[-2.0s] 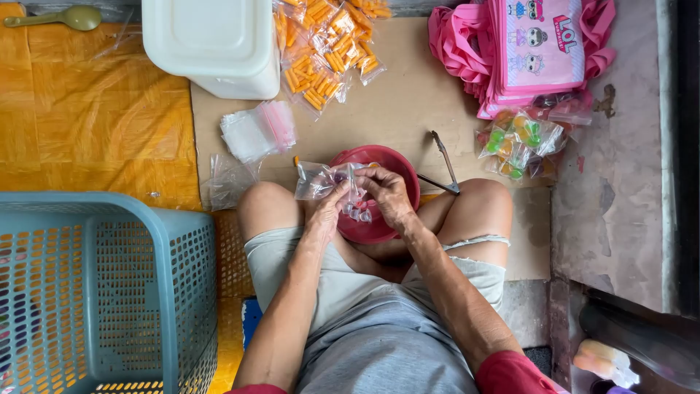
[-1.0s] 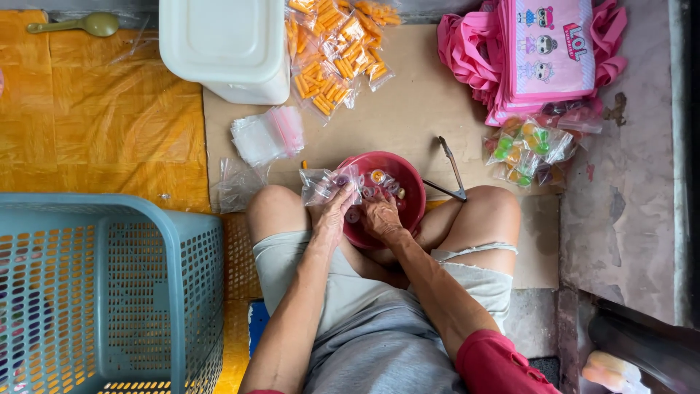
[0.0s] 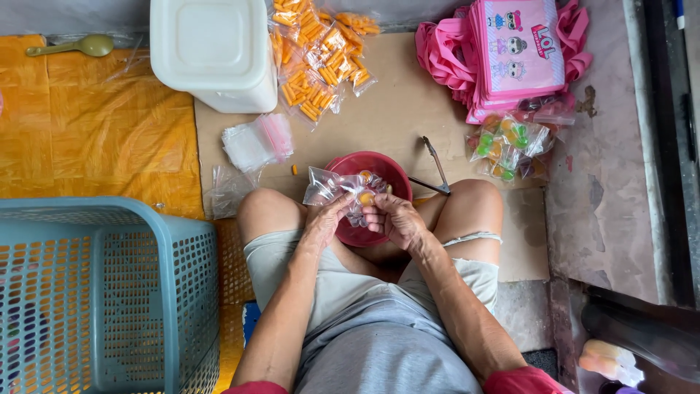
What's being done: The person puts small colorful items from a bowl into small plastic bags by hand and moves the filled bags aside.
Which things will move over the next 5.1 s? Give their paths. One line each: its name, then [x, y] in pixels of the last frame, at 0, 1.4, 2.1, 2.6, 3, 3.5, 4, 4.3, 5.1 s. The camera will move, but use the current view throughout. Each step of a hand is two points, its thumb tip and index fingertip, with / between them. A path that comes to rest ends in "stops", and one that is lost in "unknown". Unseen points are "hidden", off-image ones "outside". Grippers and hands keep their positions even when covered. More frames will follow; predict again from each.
clear zip bag: [334, 190] [319, 186] [318, 186] [327, 194] [332, 192] [340, 189] [341, 195] [348, 196] [338, 188]
purple jelly cup: hidden hidden hidden hidden hidden hidden [339, 190] [334, 187] [319, 177]
green jelly cup: hidden hidden hidden [366, 196] [356, 199] [347, 200] [349, 201] [344, 205] [321, 187]
left hand: [355, 194]/[344, 180] [332, 184]/[327, 180] [334, 182]/[327, 177] [344, 193]/[334, 185] [350, 193]/[339, 180] [359, 200]/[354, 192] [342, 193]/[335, 186] [343, 194]/[339, 190] [332, 185]/[329, 181]
right hand: [379, 198]/[376, 201] [381, 186]/[379, 186] [352, 204]/[357, 198] [365, 201]/[369, 191] [361, 206]/[358, 189] [354, 203]/[356, 195] [358, 206]/[356, 206] [357, 210]/[349, 205] [371, 194]/[368, 187]

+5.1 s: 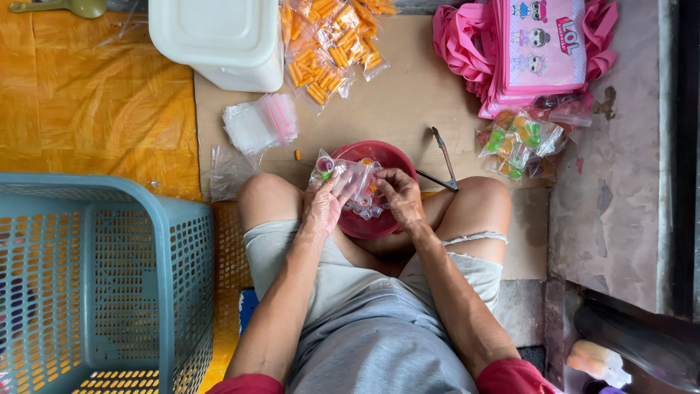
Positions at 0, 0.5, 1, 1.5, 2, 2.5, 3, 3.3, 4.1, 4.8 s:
white jelly cup: hidden hidden [377, 188] [359, 187] [343, 174] [338, 174] [339, 177] [342, 179] [342, 179] [347, 175]
white jelly cup: hidden hidden hidden hidden hidden hidden hidden [381, 191] [363, 185] [354, 189]
left hand: [337, 173]/[335, 170] [333, 172]/[333, 167] [349, 181]/[333, 174] [353, 182]/[335, 171] [349, 179]/[334, 168] [345, 180]/[332, 173] [346, 185]/[333, 175] [351, 188]/[338, 176] [355, 183]/[335, 172] [345, 183]/[335, 172]
right hand: [377, 185]/[375, 178] [374, 213]/[378, 211] [375, 196]/[381, 183] [359, 195]/[362, 181] [358, 193]/[355, 181] [369, 210]/[369, 205] [360, 215]/[360, 210] [375, 194]/[378, 173] [359, 195]/[369, 180] [363, 192]/[363, 186]

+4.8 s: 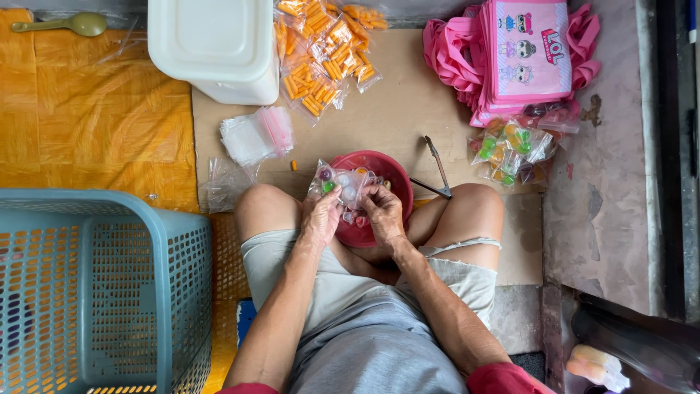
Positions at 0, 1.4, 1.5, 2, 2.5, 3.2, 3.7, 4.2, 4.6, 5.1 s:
clear zip bag: [338, 185] [365, 215] [367, 216] [364, 208] stops
purple jelly cup: [325, 174] [353, 224] [357, 227] hidden hidden hidden hidden hidden hidden hidden
green jelly cup: [328, 187] [368, 223] [369, 225] [366, 220] [365, 220] [364, 224] [366, 225] [368, 220] [367, 218] [373, 215]
left hand: [341, 188]/[331, 177] [367, 204]/[365, 203] [366, 204]/[364, 202] [359, 196]/[360, 201] [359, 196]/[361, 202] [364, 196]/[365, 202] [368, 198]/[368, 205] [364, 201]/[359, 192] [362, 201]/[348, 182] [353, 197]/[341, 183]
right hand: [359, 197]/[359, 191] [378, 208]/[377, 206] [377, 208]/[379, 205] [380, 197]/[387, 189] [383, 193]/[392, 187] [374, 198]/[387, 187] [371, 199]/[384, 188] [376, 199]/[390, 189] [372, 205]/[385, 193] [382, 200]/[395, 191]

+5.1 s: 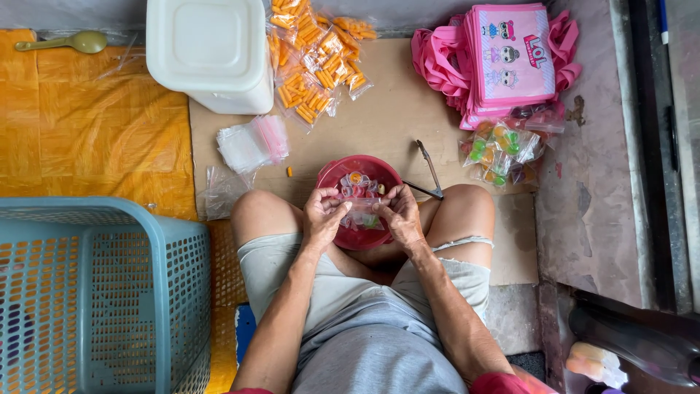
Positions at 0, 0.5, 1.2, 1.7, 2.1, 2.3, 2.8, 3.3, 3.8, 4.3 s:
clear zip bag: [361, 213] [358, 213] [383, 201] [515, 137] stops
clear zip bag: hidden hidden hidden hidden hidden hidden hidden hidden [325, 187] [334, 216]
green jelly cup: [369, 221] [364, 228] [385, 218] hidden hidden hidden hidden hidden hidden hidden
left hand: [348, 204]/[336, 190] [343, 197]/[336, 191] [353, 192]/[350, 188] [342, 193]/[331, 192] [311, 172]/[296, 166] [284, 161]/[272, 151] [268, 155]/[256, 153] [259, 155]/[253, 151] [337, 206]/[336, 201] [356, 224]/[354, 221]
right hand: [376, 206]/[389, 197] [375, 206]/[387, 198] [375, 203]/[388, 193] [515, 149]/[530, 164] [463, 196]/[481, 186] [461, 196]/[479, 188] [458, 196]/[476, 187] [457, 195]/[476, 185] [358, 212]/[365, 203] [357, 225]/[361, 219]

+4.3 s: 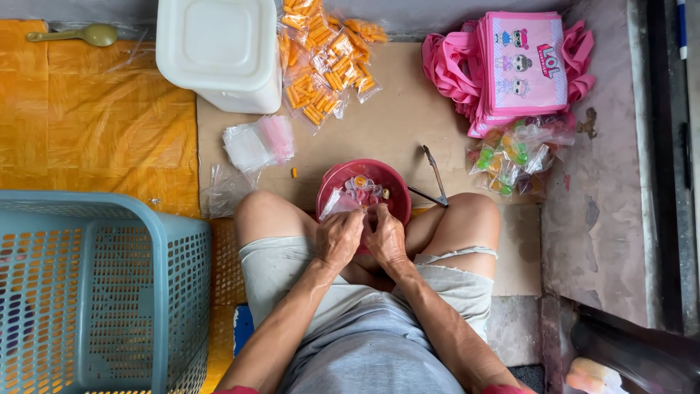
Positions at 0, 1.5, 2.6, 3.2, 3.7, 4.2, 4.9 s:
clear zip bag: [341, 208] [313, 182] [324, 188] [323, 185] [325, 184] [330, 181] [321, 183]
orange jelly cup: hidden hidden hidden hidden [348, 200] [343, 184] [332, 180]
left hand: [362, 217]/[361, 214] [320, 175]/[328, 172] [337, 184]/[329, 186] [336, 181]/[329, 184] [338, 181]/[330, 180] [350, 186]/[338, 179] [342, 183]/[330, 182]
right hand: [363, 219]/[367, 212] [370, 208]/[374, 201] [365, 222]/[365, 211] [368, 220]/[372, 210] [357, 206]/[360, 197] [356, 193]/[362, 190] [368, 202]/[369, 200]

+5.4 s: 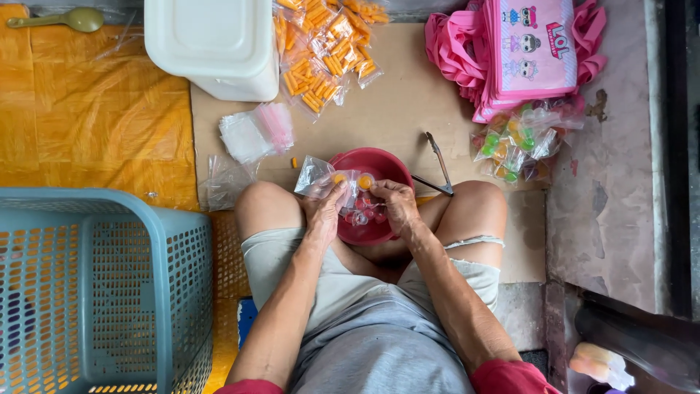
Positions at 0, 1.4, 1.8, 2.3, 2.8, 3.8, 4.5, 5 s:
clear zip bag: [326, 182] [343, 189] [344, 188] [345, 186] [336, 182] [336, 183] [333, 183] [340, 181]
orange jelly cup: [339, 178] [339, 180] [331, 174] [331, 175] [318, 172] [318, 176] [317, 174] [324, 170]
orange jelly cup: [365, 182] [345, 195] [343, 194] [331, 188] [320, 182] [324, 188] [322, 185] [328, 182]
left hand: [349, 179]/[334, 173] [343, 178]/[343, 175] [344, 181]/[343, 173] [342, 183]/[338, 175] [334, 174]/[329, 169] [350, 184]/[331, 171] [346, 179]/[329, 171] [358, 183]/[336, 169]
right hand: [372, 187]/[369, 187] [357, 205]/[350, 192] [355, 204]/[350, 194] [366, 197]/[359, 195] [364, 220]/[369, 209] [380, 209]/[378, 207] [376, 214]/[366, 205] [360, 193]/[361, 180]

